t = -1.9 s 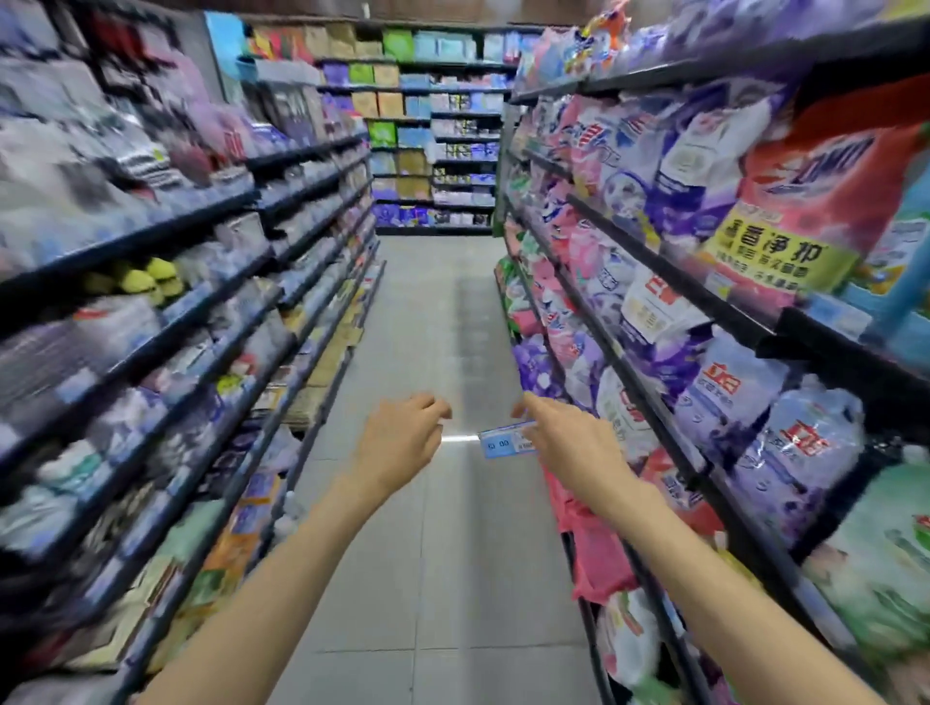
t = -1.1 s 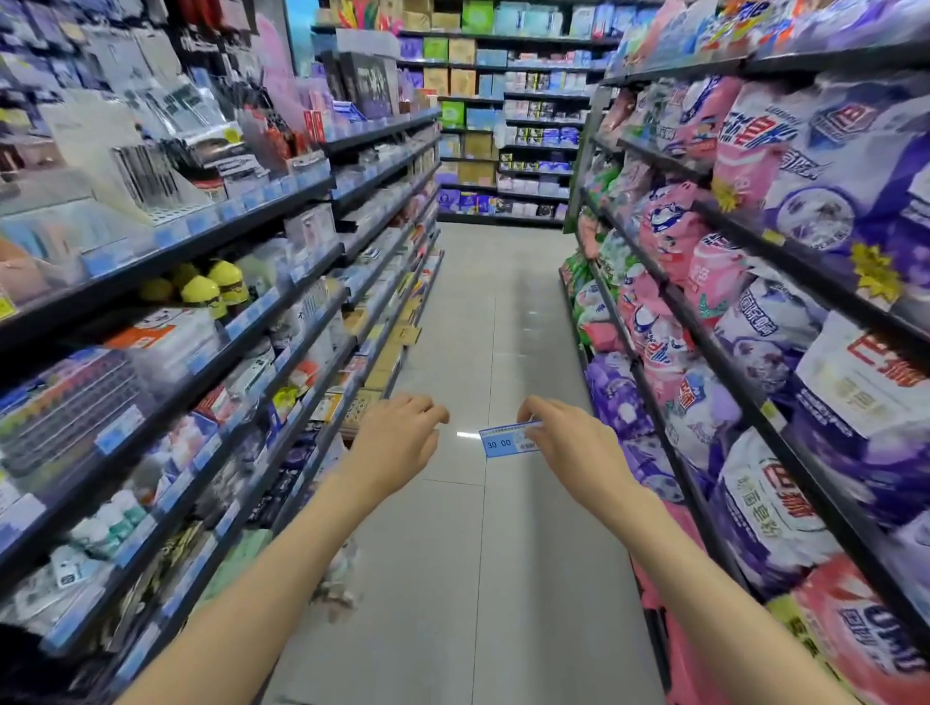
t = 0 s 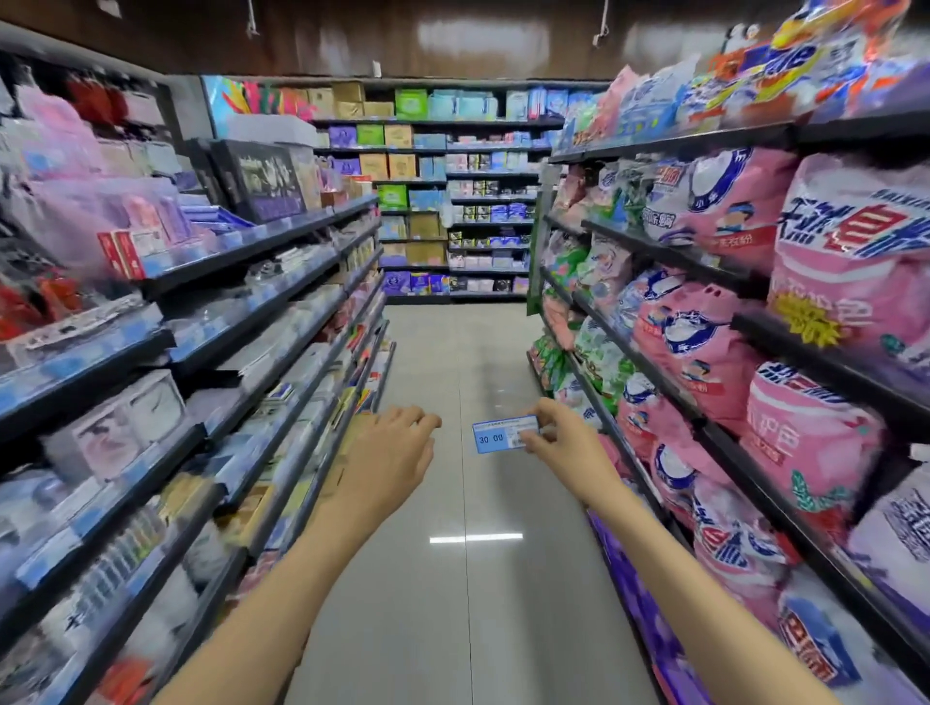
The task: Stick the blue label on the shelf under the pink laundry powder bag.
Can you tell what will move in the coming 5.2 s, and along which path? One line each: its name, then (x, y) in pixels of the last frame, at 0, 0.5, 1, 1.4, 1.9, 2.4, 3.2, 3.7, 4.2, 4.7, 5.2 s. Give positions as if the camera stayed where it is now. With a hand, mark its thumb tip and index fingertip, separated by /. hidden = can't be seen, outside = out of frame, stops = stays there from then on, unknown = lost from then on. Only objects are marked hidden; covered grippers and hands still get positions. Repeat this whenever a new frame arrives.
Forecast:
blue price label 30.00: (504, 433) (530, 368) (549, 314) (530, 280) (500, 255) (477, 236) (444, 233) (457, 228) (479, 229) (505, 226) (535, 222)
left hand: (424, 443)/(431, 426) (482, 370)/(485, 360) (510, 325)/(513, 316) (500, 293)/(503, 286) (477, 267)/(479, 262) (458, 249)/(460, 245) (428, 236)/(429, 233) (443, 234)/(444, 231) (465, 230)/(467, 227) (499, 225)/(501, 222) (531, 222)/(534, 220)
right hand: (526, 437)/(524, 431) (543, 369)/(541, 364) (560, 314)/(558, 311) (538, 279)/(538, 278) (508, 253)/(507, 252) (483, 235)/(482, 233) (450, 232)/(448, 231) (462, 228)/(460, 225) (483, 228)/(482, 227) (508, 226)/(507, 225) (536, 223)/(536, 221)

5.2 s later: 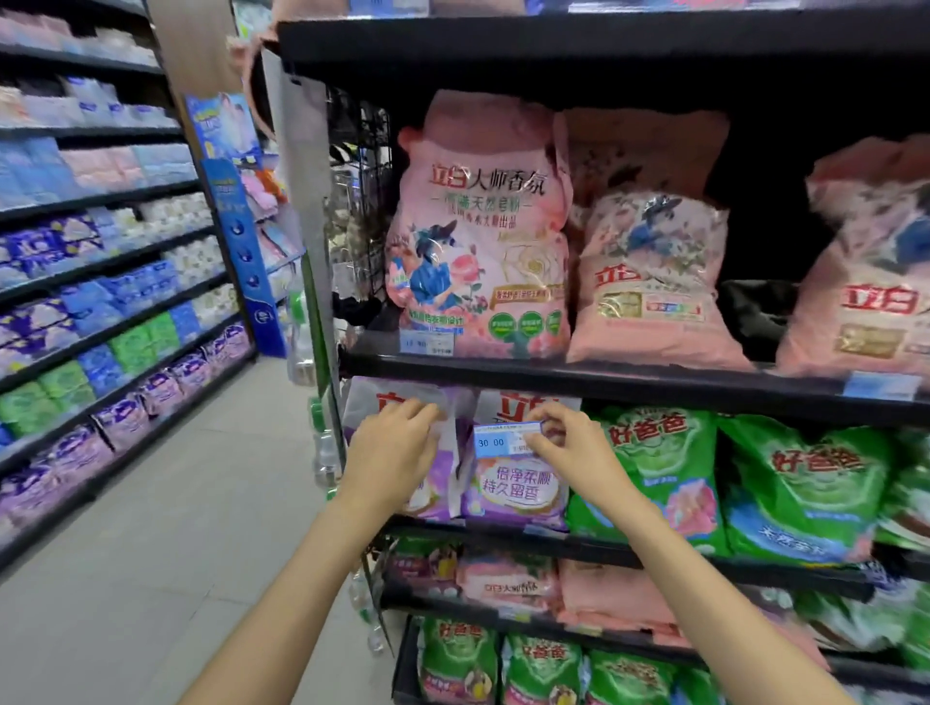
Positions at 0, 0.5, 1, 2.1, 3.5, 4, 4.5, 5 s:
blue price label 30.00: (507, 439) (478, 329) (475, 324) (458, 312) (444, 329) (447, 335) (453, 343) (462, 345)
blue price label 14.90: (426, 342) (426, 342) (469, 372) (470, 351) (456, 394) (457, 399) (450, 401) (501, 396)
left hand: (429, 440)/(432, 421) (430, 348)/(437, 324) (439, 333)/(436, 328) (433, 308)/(435, 303) (436, 331)/(435, 323) (436, 333)/(434, 331) (436, 339)/(436, 339) (498, 336)/(497, 335)
right hand: (529, 438)/(526, 431) (505, 337)/(499, 327) (505, 330)/(503, 320) (490, 317)/(485, 308) (481, 332)/(475, 322) (483, 338)/(478, 332) (489, 345)/(483, 338) (502, 368)/(504, 355)

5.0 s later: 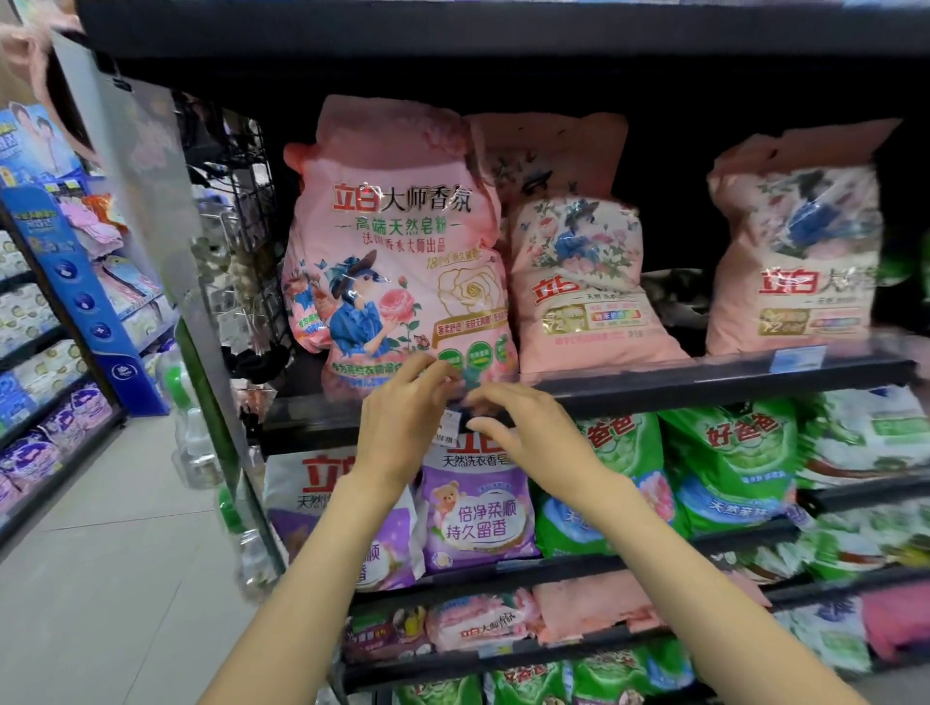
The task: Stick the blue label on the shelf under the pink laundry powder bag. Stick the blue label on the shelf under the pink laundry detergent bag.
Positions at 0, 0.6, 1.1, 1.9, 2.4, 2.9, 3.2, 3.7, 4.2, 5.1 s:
blue price label 30.00: (416, 404) (435, 408) hidden hidden hidden hidden hidden hidden hidden hidden
blue price label 14.90: (446, 427) (819, 531) outside outside outside outside outside outside outside outside
left hand: (455, 383)/(452, 380) (811, 482)/(813, 472) outside outside outside outside outside outside outside outside
right hand: (467, 419)/(465, 403) (810, 536)/(849, 552) outside outside outside outside outside outside outside outside

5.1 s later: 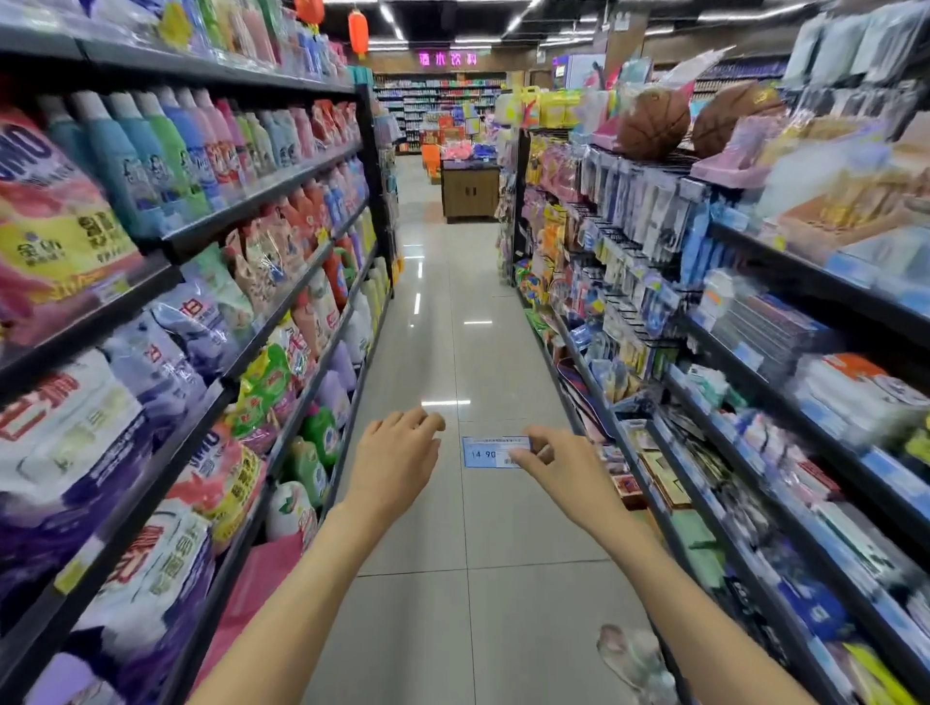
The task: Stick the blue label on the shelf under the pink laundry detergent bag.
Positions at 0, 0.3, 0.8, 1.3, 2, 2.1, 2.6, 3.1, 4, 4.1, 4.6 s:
blue price label 14.90: (496, 452) (494, 358) (475, 281) (425, 234) (369, 219) (357, 217) (299, 234) (286, 265) (282, 285) stops
left hand: (430, 448)/(437, 434) (444, 365)/(449, 353) (439, 298)/(442, 289) (396, 253)/(399, 243) (349, 243)/(348, 237) (337, 241)/(336, 234) (283, 253)/(278, 253) (282, 275)/(274, 268) (278, 290)/(274, 291) (278, 293)/(274, 293) (279, 293)/(279, 297)
right hand: (514, 449)/(529, 465) (508, 353)/(519, 362) (484, 277)/(494, 279) (432, 230)/(435, 233) (375, 216)/(381, 218) (362, 213)/(370, 215) (302, 229)/(294, 228) (288, 261)/(284, 262) (286, 285)/(282, 283) stops

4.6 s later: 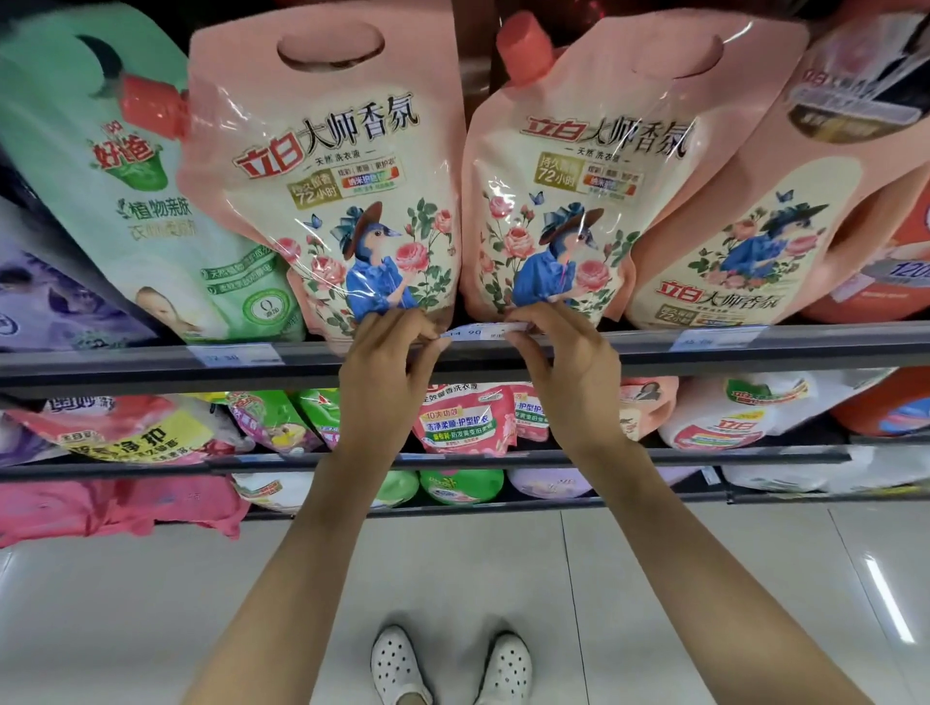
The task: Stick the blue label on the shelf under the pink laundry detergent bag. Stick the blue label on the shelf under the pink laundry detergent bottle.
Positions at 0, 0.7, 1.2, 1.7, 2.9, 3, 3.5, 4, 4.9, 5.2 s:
left hand: (440, 333)/(424, 342) (450, 332)/(434, 334) (443, 333)/(439, 325) (447, 325)/(451, 319) (452, 328)/(459, 335) (450, 329)/(458, 337) (449, 348)/(463, 334) (361, 294)/(386, 269) unknown
right hand: (516, 327)/(518, 317) (521, 327)/(519, 310) (515, 329)/(513, 313) (519, 317)/(507, 303) (523, 335)/(508, 329) (521, 334)/(508, 329) (526, 355)/(508, 334) (504, 319)/(498, 296) unknown

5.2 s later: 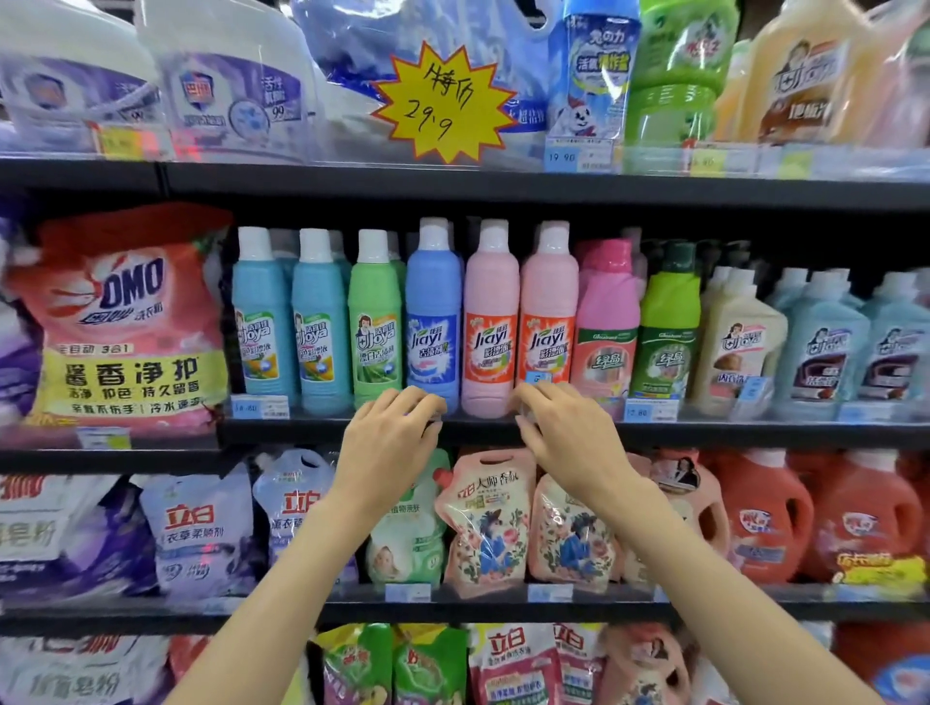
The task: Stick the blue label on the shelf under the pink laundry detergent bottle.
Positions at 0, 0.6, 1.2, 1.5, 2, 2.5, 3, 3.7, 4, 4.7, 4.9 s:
blue price label 15.80: (536, 381) (536, 381) (537, 397) (537, 395) (543, 364) (529, 367) (530, 388) (525, 395) (523, 397) (522, 410) (523, 411)
left hand: (432, 421)/(432, 413) (493, 385)/(498, 376) (526, 387)/(523, 380) (534, 381)/(529, 372) (529, 351)/(525, 352) (508, 370)/(505, 365) (504, 395)/(511, 380) (501, 404)/(504, 389) (498, 395)/(506, 387) (493, 405)/(507, 398) (486, 412)/(503, 399)
right hand: (521, 418)/(522, 411) (549, 374)/(535, 364) (549, 388)/(547, 377) (541, 375)/(543, 368) (549, 362)/(555, 351) (546, 362)/(548, 360) (545, 377)/(542, 374) (545, 390)/(542, 387) (542, 393)/(537, 385) (558, 406)/(531, 392) (554, 406)/(532, 394)

